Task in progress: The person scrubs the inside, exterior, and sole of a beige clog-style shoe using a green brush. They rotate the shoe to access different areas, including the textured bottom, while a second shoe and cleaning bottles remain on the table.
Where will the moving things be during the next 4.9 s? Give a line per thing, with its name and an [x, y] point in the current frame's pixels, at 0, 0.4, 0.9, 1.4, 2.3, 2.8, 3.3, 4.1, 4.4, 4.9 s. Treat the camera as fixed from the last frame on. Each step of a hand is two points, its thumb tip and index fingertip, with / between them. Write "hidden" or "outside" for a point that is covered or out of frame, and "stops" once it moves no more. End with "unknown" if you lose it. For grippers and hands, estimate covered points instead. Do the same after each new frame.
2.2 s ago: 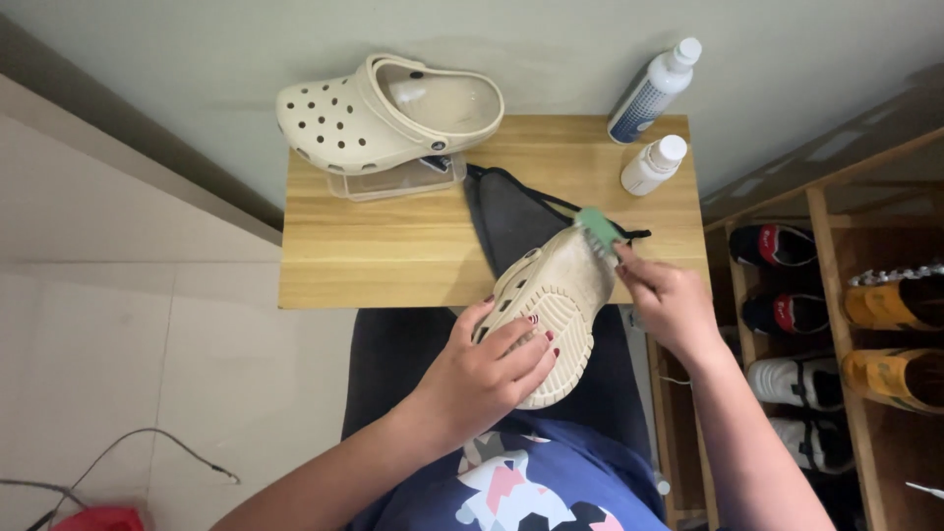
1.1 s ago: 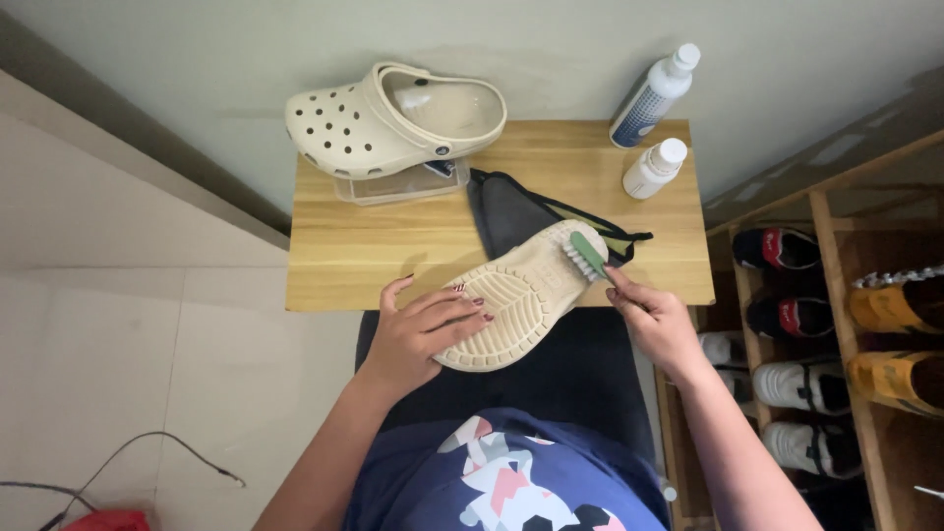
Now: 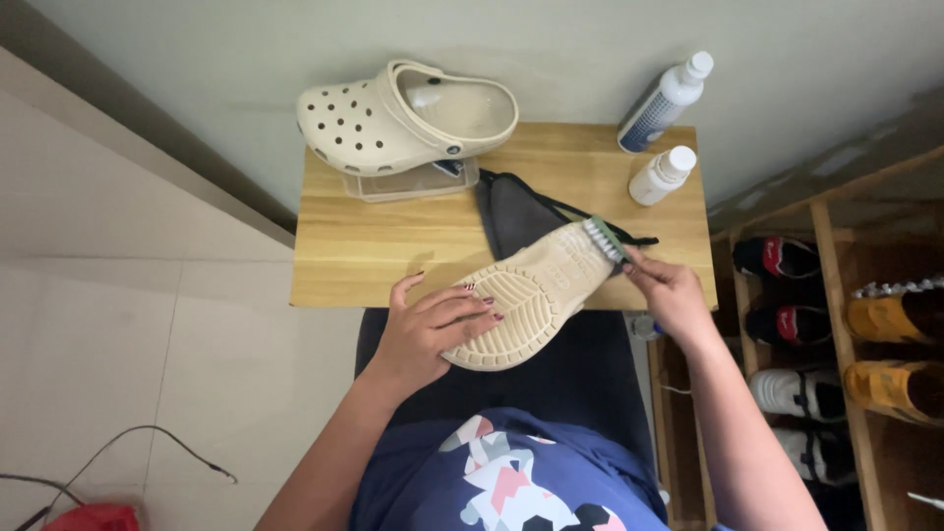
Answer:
green scrub brush: [611, 245] [621, 251] [611, 237] [615, 250] [603, 280] [623, 265] [581, 295] [580, 262] [580, 264] [598, 254]
right hand: [618, 267]/[616, 249] [628, 273]/[627, 256] [616, 262]/[615, 242] [622, 271]/[620, 252] [617, 315]/[616, 298] [631, 300]/[631, 281] [591, 332]/[591, 315] [598, 302]/[588, 289] [601, 310]/[591, 292] [626, 299]/[615, 285]

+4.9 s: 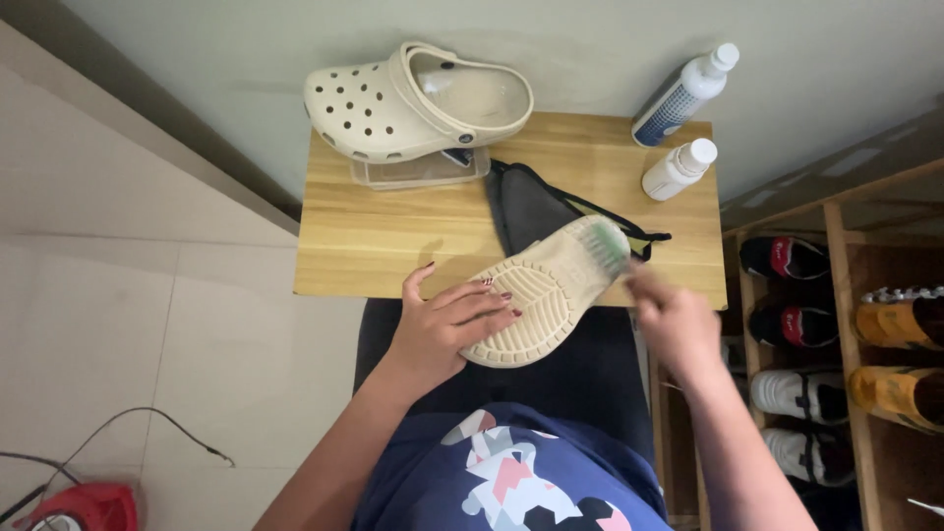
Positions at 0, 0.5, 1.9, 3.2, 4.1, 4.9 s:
green scrub brush: [612, 249] [584, 282] [590, 281] [622, 274] [602, 276] [608, 224]
right hand: [639, 295]/[627, 281] [603, 328]/[595, 303] [609, 317]/[603, 305] [649, 322]/[635, 311] [616, 316]/[613, 306] [624, 254]/[614, 249]

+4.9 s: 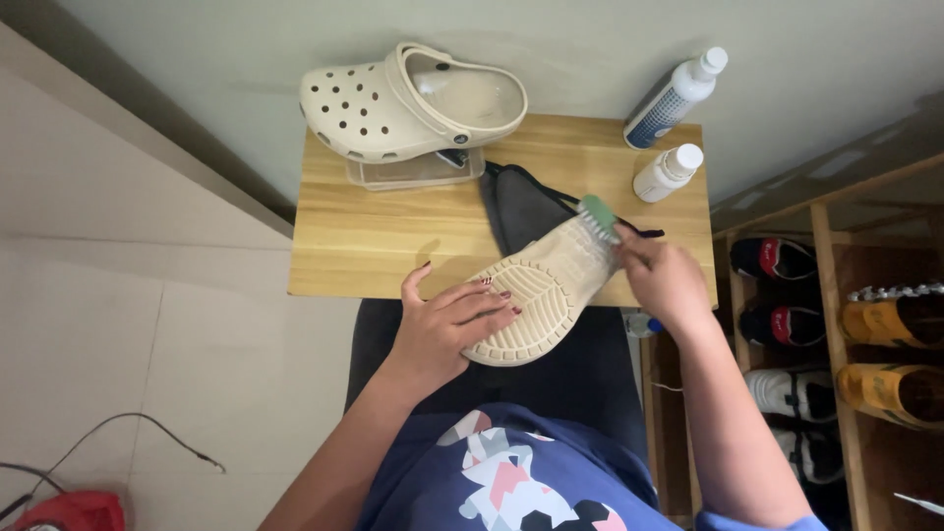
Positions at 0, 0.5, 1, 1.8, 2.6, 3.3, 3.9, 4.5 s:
green scrub brush: [603, 224] [622, 231] [640, 254] [611, 261] [606, 285] [613, 284] [598, 292] [594, 278]
left hand: [482, 320]/[515, 315] [478, 320]/[511, 316] [470, 321]/[510, 310] [465, 331]/[514, 308] [466, 329]/[515, 306] [487, 324]/[520, 322] [489, 321]/[527, 320] [474, 311]/[512, 304]
right hand: [620, 254]/[610, 249] [633, 257]/[631, 236] [649, 287]/[650, 265] [622, 298]/[620, 290] [625, 313]/[621, 298] [637, 304]/[632, 329] [622, 291]/[622, 324] [607, 295]/[621, 301]

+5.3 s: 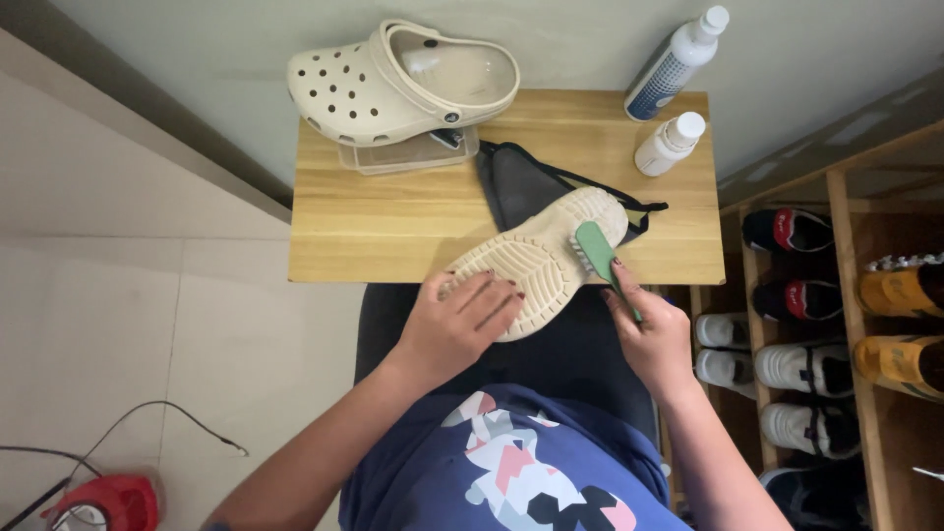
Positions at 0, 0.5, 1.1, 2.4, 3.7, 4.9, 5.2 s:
beige clog shoe: [533, 264] [529, 262] [532, 264] [530, 265] [516, 221] stops
green scrub brush: [600, 257] [600, 254] [591, 256] [595, 254] [588, 203] [597, 177] [580, 177]
left hand: [513, 308]/[518, 300] [527, 313]/[520, 290] [526, 315]/[526, 293] [526, 337]/[498, 267] [499, 280]/[494, 245] stops
right hand: [608, 297]/[615, 266] [617, 292]/[617, 264] [606, 288]/[608, 268] [615, 284]/[616, 272] [607, 240]/[604, 219] [604, 212]/[598, 202] [588, 215]/[581, 208]

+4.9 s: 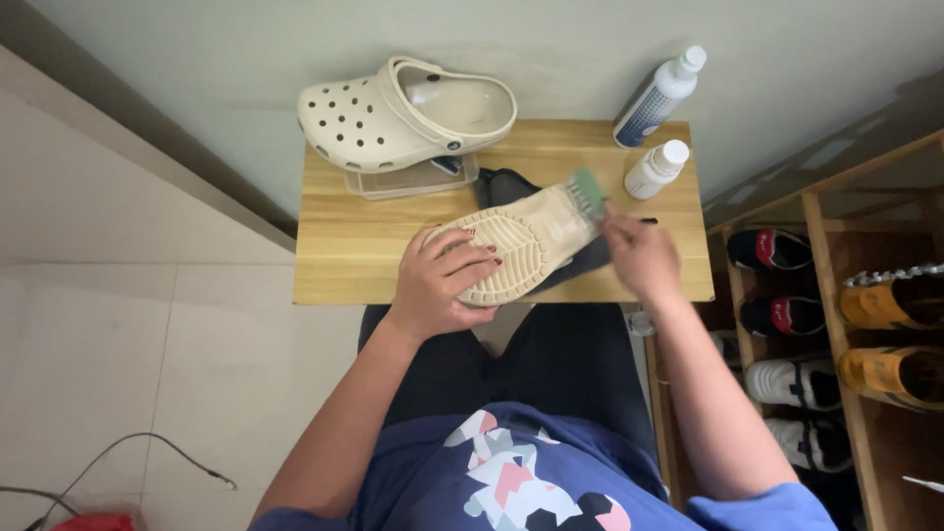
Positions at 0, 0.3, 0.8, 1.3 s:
green scrub brush: [592, 199] [575, 200] [589, 206] [602, 225]
right hand: [599, 233]/[593, 223] [584, 235]/[577, 229] [595, 241]/[593, 236] [614, 261]/[611, 243]

